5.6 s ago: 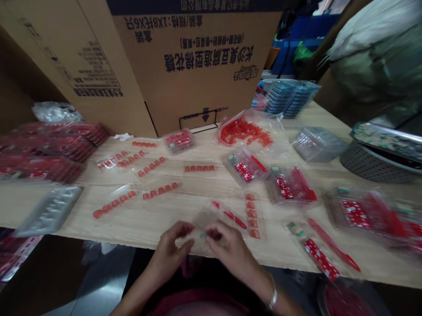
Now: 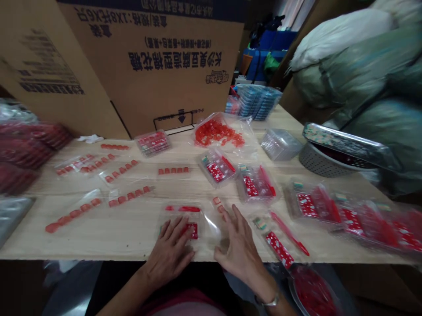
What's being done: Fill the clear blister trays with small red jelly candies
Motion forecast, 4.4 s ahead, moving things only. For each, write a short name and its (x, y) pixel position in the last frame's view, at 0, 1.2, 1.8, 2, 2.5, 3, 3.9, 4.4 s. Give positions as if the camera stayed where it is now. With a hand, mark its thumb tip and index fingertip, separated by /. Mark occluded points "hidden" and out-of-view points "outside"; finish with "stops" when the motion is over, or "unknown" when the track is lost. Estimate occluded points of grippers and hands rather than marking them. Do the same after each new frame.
clear blister tray with red pen: (181, 225) (172, 209) (150, 143) stops
clear lid with row of red pieces: (223, 215) (168, 202) (147, 140) (147, 140) (151, 139) stops
red card with white dots: (189, 231) (178, 215) (154, 145) stops
small green striped eraser: hidden (161, 218) (144, 148) (143, 148) hidden hidden hidden hidden
clear blister tray with red pen and dotted card: (280, 240) (280, 240) (280, 240) (280, 240) (280, 240) (282, 233) (193, 219) (193, 219)
clear lid with row of red pieces: (130, 196) (130, 196) (130, 196) (146, 200) (163, 223) (163, 227) (131, 251) (167, 273)
left hand: (186, 247)/(191, 229) (149, 226)/(150, 215) unknown
right hand: (222, 247)/(221, 208) (184, 226)/(164, 196) (159, 152)/(141, 138) (159, 155)/(145, 135) (185, 184)/(178, 182) (248, 236)/(251, 217) (151, 268)/(139, 247) (199, 288)/(186, 279)

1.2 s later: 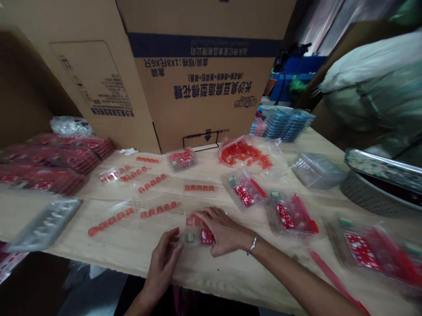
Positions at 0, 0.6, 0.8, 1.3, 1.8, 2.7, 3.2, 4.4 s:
clear blister tray with red pen: (201, 229) (179, 158) (179, 158) stops
clear lid with row of red pieces: (198, 221) (177, 155) (178, 156) (182, 155) stops
red card with white dots: (207, 236) (182, 161) (183, 161) stops
small green striped eraser: (190, 237) (173, 162) (173, 162) hidden hidden hidden hidden hidden
clear blister tray with red pen and dotted card: (323, 276) (323, 276) (323, 276) (323, 276) (343, 285) (237, 248) (237, 248) (223, 240)
clear lid with row of red pieces: (159, 210) (159, 210) (173, 214) (190, 242) (188, 246) (159, 267) (200, 302) (224, 232)
right hand: (213, 250)/(193, 213) (186, 167)/(171, 153) (186, 170)/(176, 150) (212, 203)/(204, 199) (288, 277)/(290, 253) (178, 292)/(168, 265) outside (236, 264)/(223, 228)

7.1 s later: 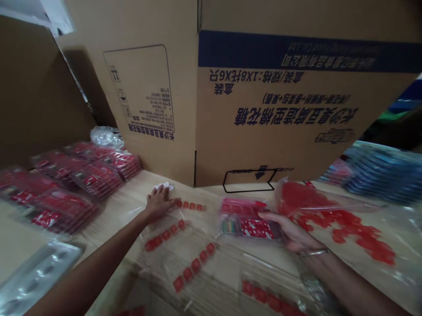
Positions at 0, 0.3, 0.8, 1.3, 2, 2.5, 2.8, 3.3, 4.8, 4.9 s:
clear blister tray with red pen and dotted card: (249, 220) (213, 204) (154, 178) (144, 174) (156, 174) stops
clear lid with row of red pieces: (247, 212) (211, 197) (154, 172) (145, 171) (147, 169) stops
small stack of filled blister packs: (251, 228) (214, 211) (154, 182) (146, 181) (154, 180) stops
clear lid with row of red pieces: (194, 267) (194, 267) (194, 267) (194, 267) (232, 305) (227, 314) stops
left hand: (179, 200)/(170, 190) (185, 203)/(181, 195) unknown

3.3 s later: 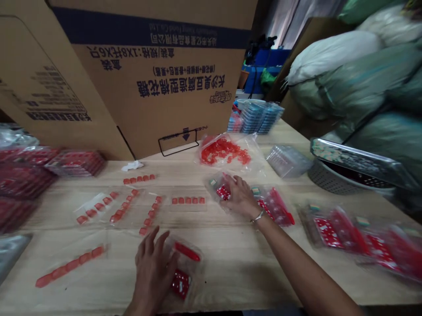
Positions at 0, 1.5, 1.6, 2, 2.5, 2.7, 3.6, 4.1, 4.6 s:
clear blister tray with red pen and dotted card: (178, 270) (169, 246) (169, 246) (169, 246) (169, 246) (169, 246) (169, 246) hidden hidden
clear blister tray with red pen and dotted card: (223, 190) (219, 239) stops
clear blister tray with red pen and dotted card: hidden (275, 276) (275, 275) (279, 274) (284, 274) stops
clear blister tray with red pen and dotted card: hidden (228, 189) (231, 190) (228, 191) (191, 206) (189, 209) (183, 205) stops
clear lid with row of red pieces: (189, 200) (189, 200) (189, 200) (189, 200) (189, 200) (189, 200) (195, 178) (218, 192) (219, 192)
left hand: (172, 247)/(171, 231) (220, 197)/(229, 186) (221, 197)/(231, 185) (223, 201)/(232, 180) (194, 220)/(191, 193) (192, 226)/(189, 199) (184, 182)/(186, 162) (197, 179)/(195, 165) (208, 177)/(206, 174)
right hand: (223, 198)/(227, 172) (285, 296)/(272, 254) (278, 284)/(267, 246) (238, 215)/(230, 208) (225, 214)/(220, 210) (227, 218)/(223, 219) (218, 167)/(215, 169) (221, 180)/(214, 182) (218, 181)/(214, 183)

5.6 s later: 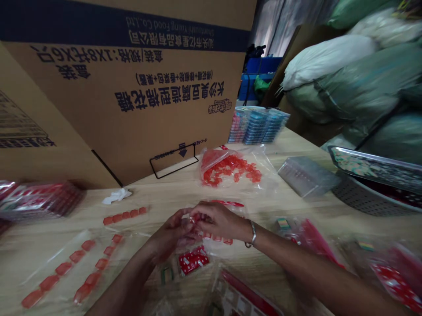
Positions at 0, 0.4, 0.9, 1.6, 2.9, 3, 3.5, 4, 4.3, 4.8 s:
clear blister tray with red pen and dotted card: (186, 259) (186, 259) (186, 259) (186, 259) (186, 259) (186, 259) (186, 259) (182, 251) (179, 248) (184, 257)
clear blister tray with red pen and dotted card: (228, 210) (228, 210) (228, 210) (228, 210) (228, 210) (228, 210) (224, 212) (211, 212) stops
clear lid with row of red pieces: (212, 235) (196, 254) (197, 260) (209, 262) (235, 196) (229, 193) (220, 204) (212, 202) stops
left hand: (196, 224)/(195, 214) (190, 239)/(186, 227) (195, 250)/(191, 235) (203, 252)/(195, 239) (205, 221)/(199, 213) (205, 215)/(199, 209) (206, 217)/(207, 205) outside outside (171, 269)/(181, 269)
right hand: (200, 223)/(190, 221) (194, 257)/(193, 258) (204, 268)/(197, 271) (212, 266)/(212, 269) (243, 192)/(236, 190) (241, 197)/(232, 195) (230, 229)/(220, 213) (199, 259)/(187, 245) (191, 272)/(177, 241) (196, 282)/(179, 243)

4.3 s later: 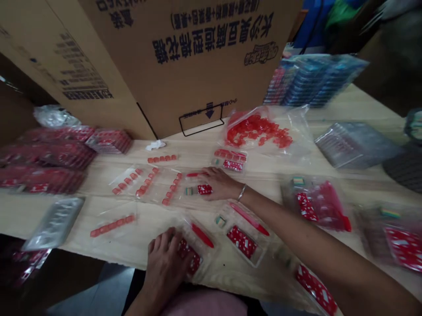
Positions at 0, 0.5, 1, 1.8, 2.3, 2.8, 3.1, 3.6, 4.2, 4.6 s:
clear blister tray with red pen and dotted card: (189, 248) (193, 247) (193, 247) (193, 247) (193, 247) (193, 247) (194, 244) (189, 243) (222, 162) (225, 161)
clear lid with row of red pieces: (172, 189) (172, 189) (171, 190) (170, 188) (172, 197) (201, 262) (194, 239) (182, 235) (223, 158) (225, 157)
left hand: (185, 251)/(181, 238) (192, 192)/(199, 194) (167, 209)/(165, 204) (160, 199)/(156, 194) (155, 200)/(151, 191) (172, 233)/(175, 218) (156, 241)/(167, 224) (170, 244)/(173, 233) (183, 205)/(186, 196) (125, 233)/(118, 222)
right hand: (206, 198)/(197, 179) (209, 204)/(199, 180) (197, 249)/(192, 243) (171, 171)/(171, 170) (186, 175)/(181, 175) (216, 249)/(204, 233) (209, 254)/(193, 231) (179, 279)/(178, 246) (231, 175)/(219, 154) (207, 194)/(197, 175)

